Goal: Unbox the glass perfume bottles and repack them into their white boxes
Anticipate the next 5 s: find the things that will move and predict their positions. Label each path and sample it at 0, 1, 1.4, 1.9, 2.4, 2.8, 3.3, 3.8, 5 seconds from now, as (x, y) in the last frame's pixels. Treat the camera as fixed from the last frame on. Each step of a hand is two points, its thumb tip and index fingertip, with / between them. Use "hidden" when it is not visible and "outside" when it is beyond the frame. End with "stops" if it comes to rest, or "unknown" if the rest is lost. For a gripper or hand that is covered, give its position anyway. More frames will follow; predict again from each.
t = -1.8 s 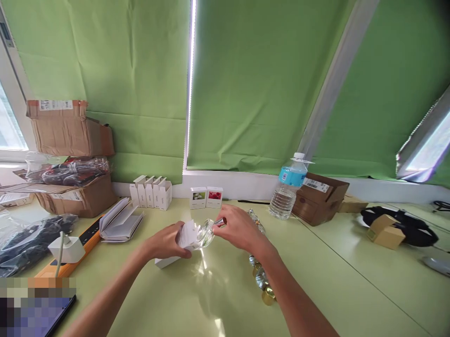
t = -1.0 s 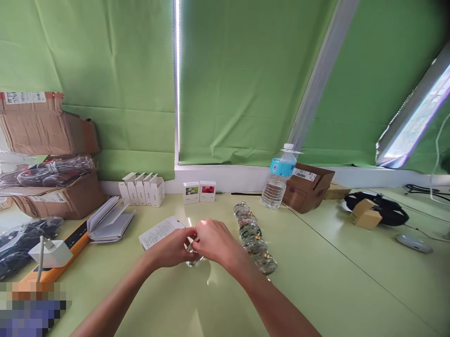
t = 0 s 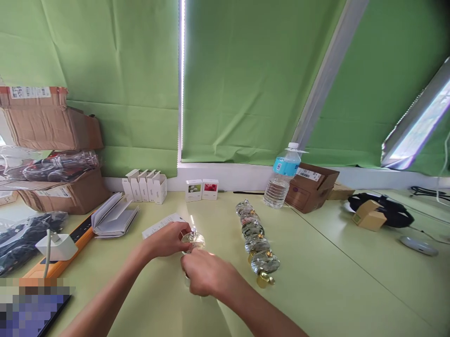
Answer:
round glass perfume bottle: (193, 243) (193, 248) (194, 249) (195, 248) (194, 248) (195, 248) (197, 248) (240, 281) (271, 288)
small silver sprayer piece: hidden hidden hidden hidden hidden hidden (216, 202) (260, 252) (288, 308)
left hand: (191, 246)/(186, 242) (195, 250)/(193, 246) (197, 249)/(193, 247) (198, 248)/(193, 246) (197, 248)/(193, 247) (198, 248)/(192, 246) (199, 252)/(188, 246) (243, 292)/(239, 284) (188, 284)/(190, 262)
right hand: (199, 293)/(190, 278) (199, 234)/(199, 241) (202, 238)/(199, 241) (202, 238)/(198, 240) (202, 237)/(200, 241) (203, 235)/(200, 241) (221, 208)/(216, 208) (270, 255)/(268, 262) (289, 318)/(286, 308)

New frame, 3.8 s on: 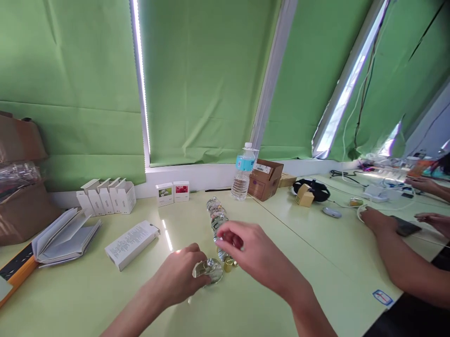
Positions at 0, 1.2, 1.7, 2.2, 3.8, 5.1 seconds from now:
round glass perfume bottle: (209, 271) (235, 270) stops
silver perfume cap: hidden (161, 281) (221, 294) (233, 290) (238, 283) (238, 283)
small silver sprayer piece: (218, 240) (247, 282) hidden hidden (245, 282) (245, 282)
white perfume box: (131, 243) (131, 243) (131, 243) (131, 243) (136, 242) (103, 265)
left hand: (207, 279)/(205, 274) (155, 287)/(159, 266) (216, 304)/(221, 302) (229, 297)/(237, 292) (144, 249)/(140, 224) (157, 233)/(159, 223)
right hand: (222, 240)/(222, 246) (246, 290)/(245, 283) unknown

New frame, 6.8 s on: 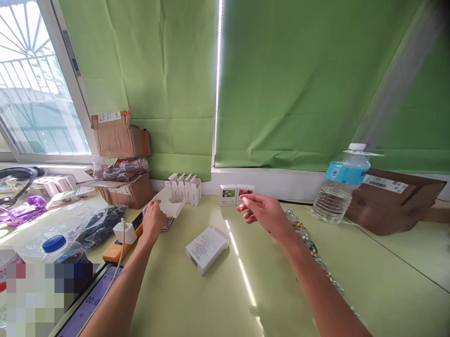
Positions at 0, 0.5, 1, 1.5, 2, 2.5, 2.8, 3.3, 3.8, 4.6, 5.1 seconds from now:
white perfume box: (207, 249) (207, 249) (210, 249) (206, 249) (210, 210) (201, 192) stops
white cardboard insert: (170, 203) (167, 211) (163, 207) (164, 214) stops
white perfume box: (228, 195) (228, 195) (228, 195) (228, 195) (228, 195) (228, 195) (228, 195) (229, 195) (229, 197) (221, 238) (225, 246)
left hand: (159, 214)/(161, 202) (162, 208)/(163, 200) (175, 214)/(175, 214) (208, 227)/(203, 230) (206, 217)/(207, 215) (210, 211)/(206, 201) (213, 210)/(206, 204) (229, 199)/(223, 186) (229, 196)/(226, 193) (231, 243)/(223, 216) (245, 253)/(235, 228)
right hand: (242, 199)/(240, 199) (240, 201)/(236, 205) (228, 225)/(226, 233) (214, 240)/(216, 238) (220, 233)/(218, 225) (218, 240)/(212, 241) (218, 240)/(212, 241) (219, 244)/(213, 241) (220, 243)/(214, 242) (224, 225)/(223, 227) (234, 232)/(228, 219)

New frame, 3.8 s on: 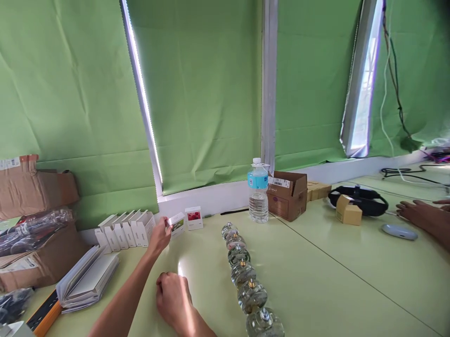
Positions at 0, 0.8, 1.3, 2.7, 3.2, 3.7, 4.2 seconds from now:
white perfume box: (176, 225) (161, 283) (164, 292) (162, 292) stops
left hand: (173, 225)/(171, 223) (163, 288)/(163, 253) (175, 295)/(170, 266) (177, 293)/(171, 262) (174, 293)/(170, 262) (171, 295)/(169, 262) (170, 302)/(173, 259)
right hand: (163, 289)/(158, 289) (158, 267)/(160, 269) (167, 273)/(166, 256) (169, 260)/(169, 254) (171, 280)/(176, 287) (170, 280)/(169, 282) (171, 270)/(168, 257)

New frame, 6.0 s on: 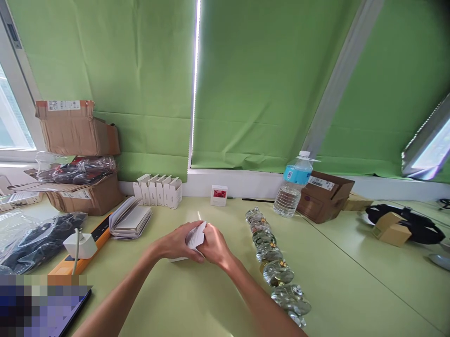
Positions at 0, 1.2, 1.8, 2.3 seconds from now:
white perfume box: (184, 247) (165, 239) stops
silver perfume cap: hidden (206, 238) (220, 236) (219, 247)
left hand: (202, 262)/(208, 227) (211, 268)/(210, 246) (198, 259)/(204, 245) (201, 256)/(195, 251)
right hand: (199, 245)/(194, 243) (210, 246)/(210, 248) (226, 241)/(220, 234) (227, 254)/(217, 242)

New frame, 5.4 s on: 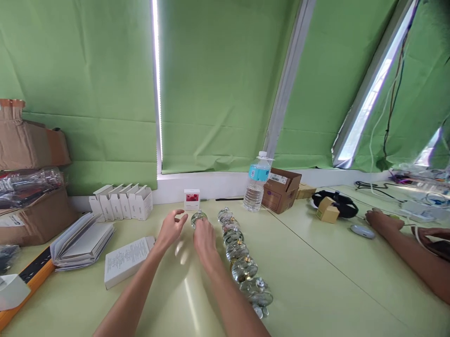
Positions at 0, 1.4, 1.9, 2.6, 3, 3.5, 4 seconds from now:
white perfume box: (128, 261) (128, 261) (136, 260) (148, 263) stops
white cardboard insert: hidden hidden (160, 243) (183, 204) (177, 210) (166, 209) (153, 226)
left hand: (187, 215)/(186, 213) (148, 223)/(145, 220) (144, 269)/(147, 244) (166, 239)/(157, 219) (172, 223)/(173, 207) (155, 204)/(157, 219) (136, 223)/(140, 213)
right hand: (203, 228)/(196, 229) (206, 229)/(203, 223) (161, 244)/(162, 248) (191, 199)/(191, 207) (195, 195)/(191, 201) (179, 225)/(177, 224) (164, 235)/(160, 230)

